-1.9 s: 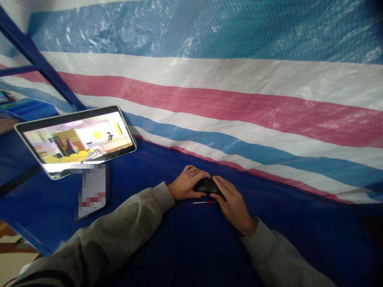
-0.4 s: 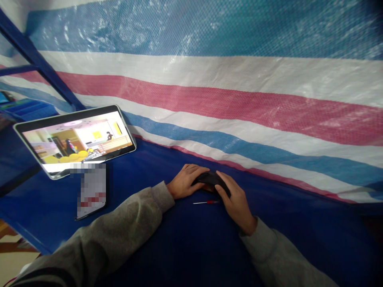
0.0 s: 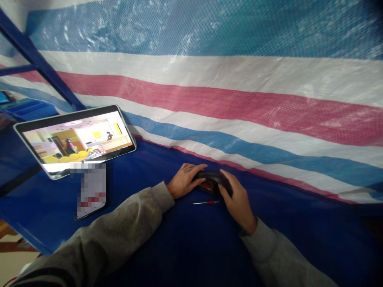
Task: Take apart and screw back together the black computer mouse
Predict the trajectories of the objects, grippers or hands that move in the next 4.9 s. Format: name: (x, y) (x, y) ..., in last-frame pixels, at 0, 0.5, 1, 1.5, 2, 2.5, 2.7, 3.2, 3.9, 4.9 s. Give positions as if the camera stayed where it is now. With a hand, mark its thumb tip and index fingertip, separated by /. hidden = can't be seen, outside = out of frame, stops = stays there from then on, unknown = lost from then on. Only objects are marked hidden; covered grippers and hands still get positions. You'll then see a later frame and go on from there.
black mouse top shell: (214, 177) (215, 172) (213, 172) (211, 169) stops
green and orange circuit board: (208, 187) (208, 187) (207, 190) (210, 189) (214, 177) stops
left hand: (204, 180)/(207, 167) (198, 170)/(203, 164) (204, 187)/(207, 178) (207, 189)/(211, 182) (208, 183)/(212, 171) (205, 180)/(215, 172) (205, 179)/(215, 172) (208, 182)/(212, 167) (208, 181)/(211, 166) (207, 183)/(213, 169)

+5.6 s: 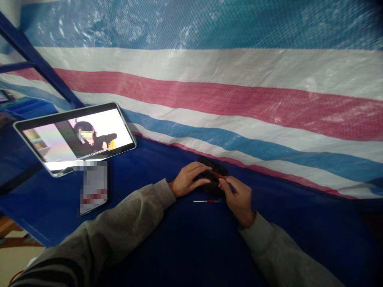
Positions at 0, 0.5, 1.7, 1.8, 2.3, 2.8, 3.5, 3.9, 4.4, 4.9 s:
black mouse top shell: (213, 165) (213, 165) (213, 165) (213, 165) (213, 169) (212, 168) (212, 170) (215, 175) (213, 178) (214, 178)
green and orange circuit board: (214, 175) (213, 177) (210, 183) (210, 183) (210, 183) (210, 184) (209, 183) (209, 183) hidden hidden
left hand: (210, 182)/(212, 170) (209, 183)/(208, 171) (207, 184)/(207, 176) (207, 185)/(206, 177) (207, 184)/(207, 175) (207, 185)/(207, 177) (205, 178)/(206, 162) (204, 177)/(209, 162) (209, 188)/(208, 165) (209, 193)/(211, 160)
right hand: (221, 180)/(219, 186) (230, 179)/(223, 184) (230, 179)/(223, 182) (230, 179)/(223, 182) (222, 177)/(219, 169) (220, 177)/(218, 171) (226, 176)/(224, 171) (230, 174)/(227, 172) (222, 181)/(222, 169) (217, 184)/(218, 170)

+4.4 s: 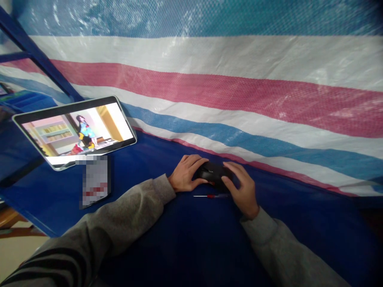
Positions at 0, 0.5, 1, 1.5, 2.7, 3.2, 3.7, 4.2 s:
black mouse base: (214, 183) (213, 181) (211, 179) (211, 179) (211, 179) (212, 177) (214, 165) (217, 168)
left hand: (209, 183)/(209, 161) (209, 188)/(212, 156) (206, 182)/(212, 155) (207, 182)/(214, 158) (207, 182)/(213, 158) (209, 181)/(212, 158) (210, 175)/(210, 157) (211, 179)/(215, 165)
right hand: (223, 176)/(223, 165) (217, 180)/(219, 165) (214, 179)/(212, 166) (215, 179)/(212, 166) (215, 179)/(212, 166) (217, 178)/(216, 164) (222, 177)/(218, 162) (223, 171)/(221, 163)

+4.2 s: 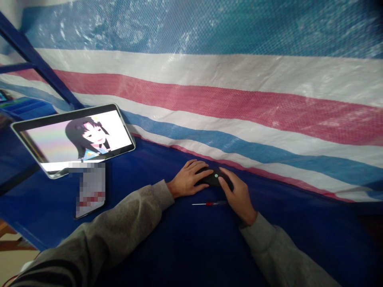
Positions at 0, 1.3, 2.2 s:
small red-handled screwdriver: (208, 204) (237, 166) (234, 171)
right hand: (221, 178)/(220, 169) (232, 168)/(234, 170) (230, 173)/(229, 175)

